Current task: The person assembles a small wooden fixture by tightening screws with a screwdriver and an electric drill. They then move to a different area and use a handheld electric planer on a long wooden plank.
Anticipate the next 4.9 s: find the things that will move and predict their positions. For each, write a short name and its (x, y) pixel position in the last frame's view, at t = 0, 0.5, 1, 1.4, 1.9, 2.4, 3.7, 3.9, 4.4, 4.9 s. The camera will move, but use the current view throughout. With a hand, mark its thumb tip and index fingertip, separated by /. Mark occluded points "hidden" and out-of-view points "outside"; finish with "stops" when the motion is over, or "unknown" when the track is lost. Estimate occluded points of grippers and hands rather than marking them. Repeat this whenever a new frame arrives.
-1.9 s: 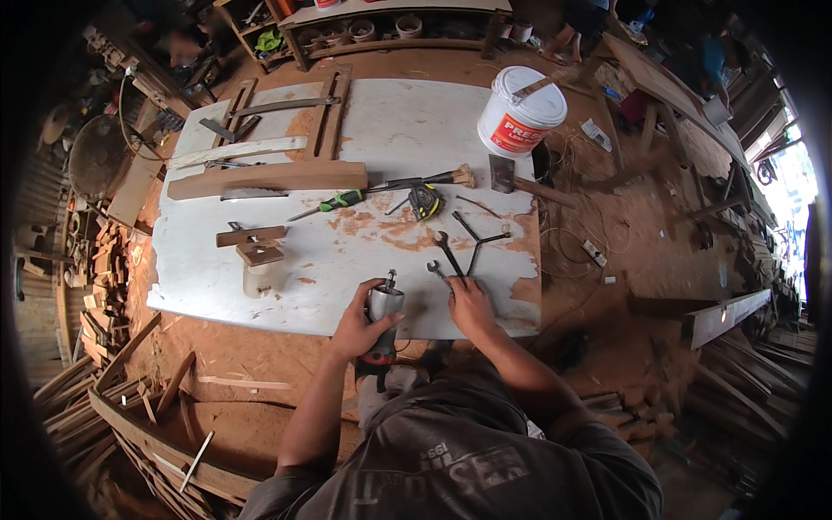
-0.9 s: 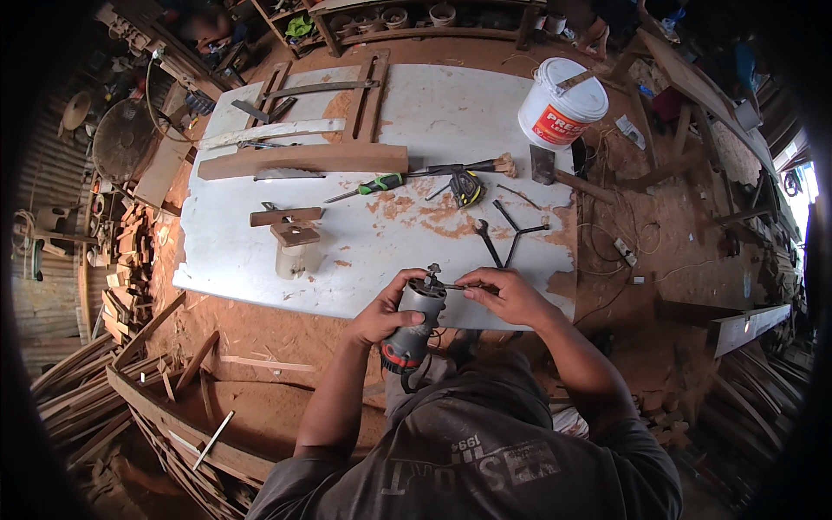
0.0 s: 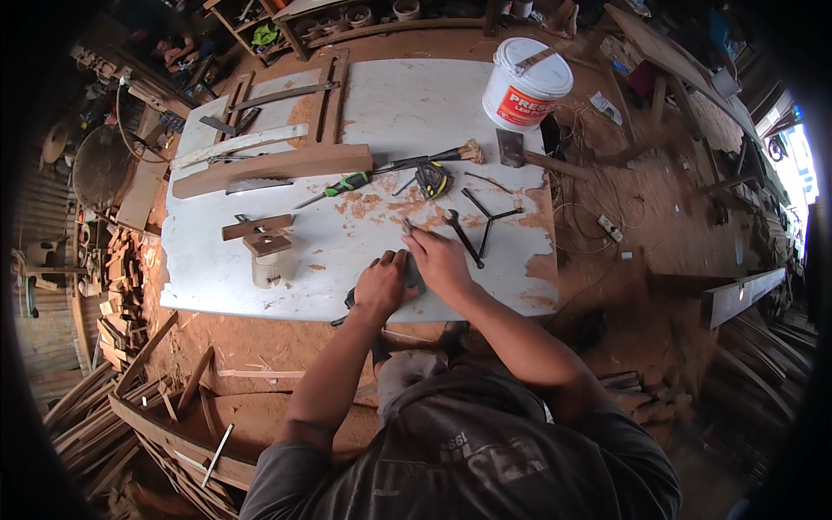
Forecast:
grey and red trim router motor: (390, 283) (400, 275) (399, 277) (399, 277) hidden hidden (387, 296) (388, 302) (388, 308) (391, 309)
silver open-end wrench: (411, 234) (404, 237) (404, 237) (402, 235) hidden hidden (388, 218) stops
black open-end wrench: (464, 238) (448, 224) (456, 244) (442, 266) (437, 268) (438, 263) hidden hidden hidden hidden
left hand: (415, 290)/(401, 257) (421, 288)/(395, 223) stops
right hand: (409, 241)/(410, 238) (443, 233)/(446, 227) (464, 265)/(469, 252) (460, 283)/(460, 274) (452, 285)/(451, 274) (441, 270)/(437, 253) (405, 213)/(395, 226) (398, 206)/(389, 214) (368, 221)/(381, 194) (369, 227)/(394, 191)

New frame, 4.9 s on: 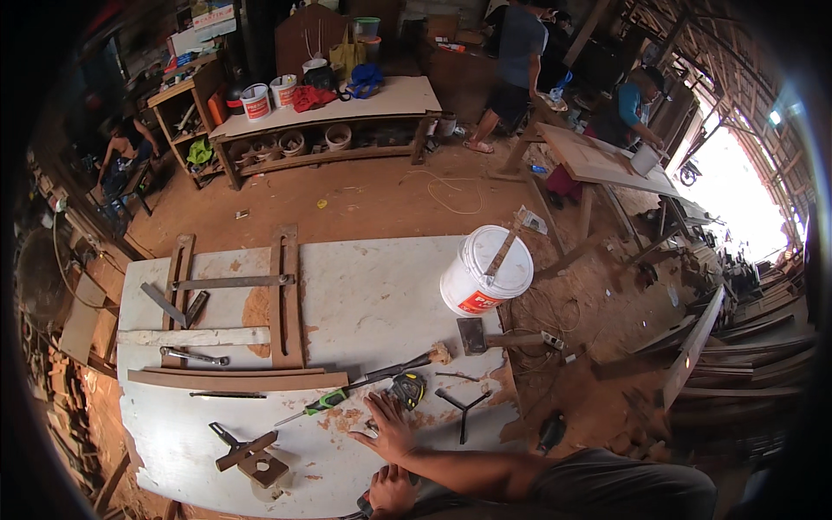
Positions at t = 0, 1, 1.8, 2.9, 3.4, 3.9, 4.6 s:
grey and red trim router motor: (387, 494) (385, 491) (378, 483) (381, 465) (381, 464) (382, 468) outside
silver open-end wrench: (372, 428) (368, 423) (369, 424) (447, 420) (330, 295) (333, 341) (333, 341)
black open-end wrench: hidden hidden hidden hidden (367, 327) (319, 351) (319, 351)
left hand: (419, 479)/(403, 467) (417, 481)/(399, 459) (417, 467)/(391, 448) (405, 445)/(382, 431) (410, 452)/(381, 434) (400, 472)/(376, 458) outside/(275, 509)
right hand: (352, 433)/(369, 397) (353, 420)/(370, 386) (368, 423)/(375, 413) (397, 419)/(400, 423) (322, 300)/(336, 293) (300, 425)/(301, 402) (265, 464)/(269, 433)

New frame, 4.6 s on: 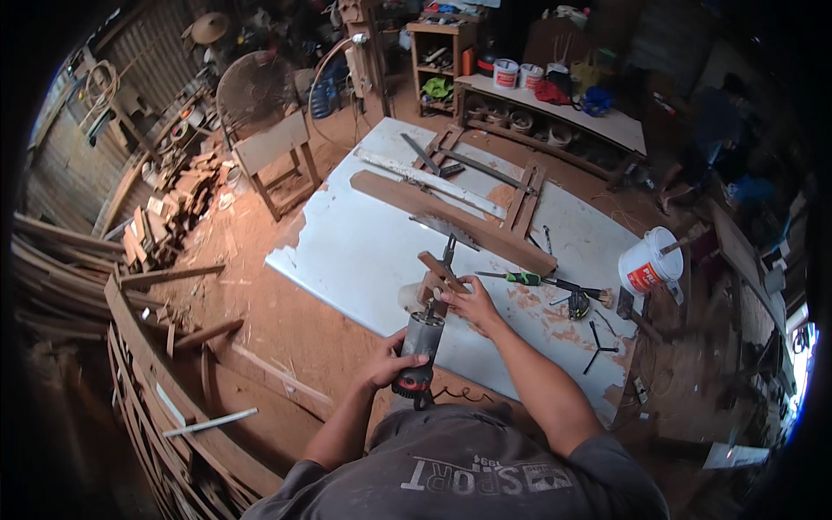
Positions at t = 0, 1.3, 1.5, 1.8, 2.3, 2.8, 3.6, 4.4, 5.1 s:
grey and red trim router motor: (419, 351) (599, 396) (608, 413) (602, 416) (624, 392) (591, 361) (590, 379) (573, 389) (567, 394)
clear router base with wooden guide fence: (437, 282) (684, 354) (681, 357) (682, 349) (702, 318) (691, 288) (652, 322) (631, 346) (618, 351)
left hand: (426, 360)/(425, 333) (609, 421)/(601, 376) (619, 430)/(612, 397) (605, 430)/(612, 407) (637, 409)/(634, 379) (607, 378)/(595, 335) (603, 400)/(597, 369) (581, 405)/(581, 376) (572, 411)/(574, 382)
right hand: (441, 298)/(455, 282) (691, 336)/(690, 318) (697, 349)/(685, 329) (679, 377)/(672, 324) (681, 334)/(686, 295) (658, 295)/(685, 278) (617, 340)/(650, 312) (585, 377)/(627, 336) (575, 381)/(616, 343)

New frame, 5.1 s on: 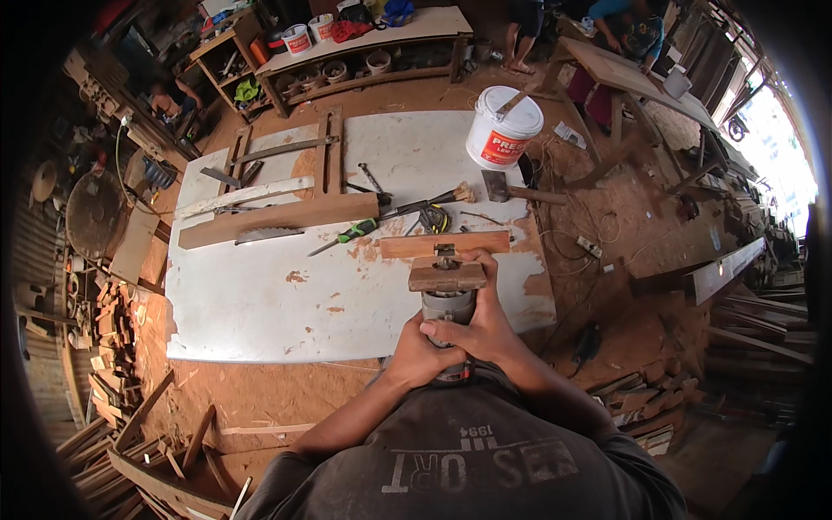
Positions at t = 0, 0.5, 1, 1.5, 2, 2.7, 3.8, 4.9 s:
left hand: (463, 350)/(454, 313) (471, 344)/(455, 309) (469, 340)/(453, 305) (463, 337)/(447, 296) (462, 335)/(446, 297) (468, 337)/(447, 297) (473, 341)/(453, 305) (475, 346)/(458, 309)
right hand: (427, 326)/(463, 254) (440, 306)/(466, 234) (452, 303)/(484, 252) (440, 315)/(458, 278) (441, 311)/(453, 277) (439, 314)/(456, 279) (504, 279)/(480, 286) (531, 280)/(511, 244)

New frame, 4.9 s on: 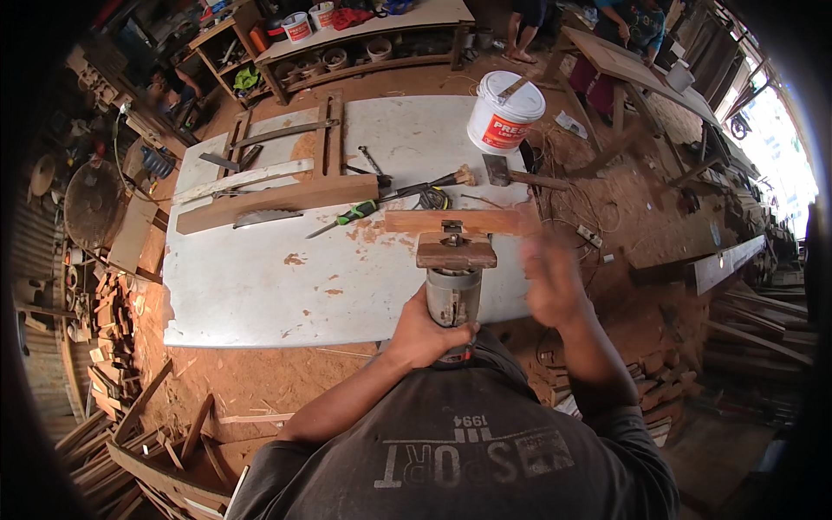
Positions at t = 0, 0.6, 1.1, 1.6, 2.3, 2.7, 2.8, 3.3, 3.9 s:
grey and red trim router motor: (452, 316) (443, 314) (432, 308) (452, 304) (454, 303) (457, 308) (454, 310) (452, 307) (452, 291)
black Y-shaped socket wrench: (493, 231) (493, 231) (508, 245) (551, 282) (538, 309) (539, 318) (539, 322) (541, 312) (526, 301)
clear router base with wooden guide fence: (456, 252) (438, 251) (427, 244) (458, 236) (464, 235) (468, 240) (466, 242) (457, 236) (468, 222)
left hand: (475, 327)/(458, 291) (465, 324)/(447, 294) (456, 317)/(436, 287) (477, 310)/(457, 275) (458, 278)/(464, 271) (466, 290)/(463, 270) (466, 293)/(461, 270) (454, 281)/(457, 274) (461, 263)/(461, 263)
right hand: (533, 257)/(512, 221) (541, 193)/(527, 193) (509, 251)/(504, 240) (538, 288)/(541, 252) (518, 312)/(501, 294) (517, 306)/(494, 314) (520, 306)/(496, 318) (515, 316)/(499, 297) (510, 301)/(491, 292)

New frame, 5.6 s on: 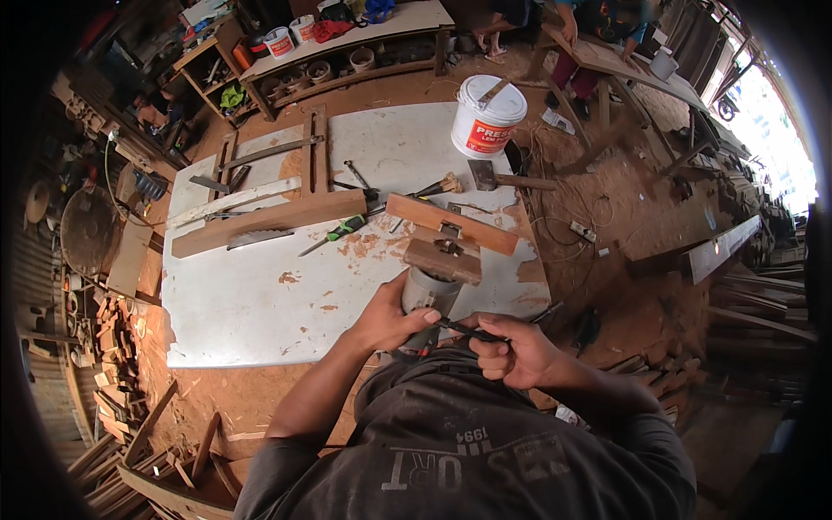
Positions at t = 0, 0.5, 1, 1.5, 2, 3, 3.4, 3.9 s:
grey and red trim router motor: (422, 316) (408, 350) (416, 370) (416, 374) (416, 373) (421, 383) (370, 370) (344, 356)
black Y-shaped socket wrench: (494, 337) (560, 238) (543, 242) (543, 232) (539, 246) (530, 280) (491, 206) (451, 280)
clear router base with wooden guide fence: (445, 255) (438, 322) (462, 356) (475, 360) (479, 360) (477, 363) (356, 307) (305, 280)
left hand: (436, 314)/(432, 277) (426, 377)/(427, 320) (437, 400)/(431, 336) (443, 405)/(434, 341) (445, 409)/(436, 348) (446, 414)/(449, 358) (353, 367)/(384, 321) (300, 350)/(352, 295)
right hand: (485, 322)/(457, 331) (534, 231)/(525, 238) (514, 235)/(509, 246) (515, 232)/(515, 244) (513, 242)/(511, 255) (513, 290)/(503, 284) (509, 228)/(488, 225) (454, 206)/(448, 186)

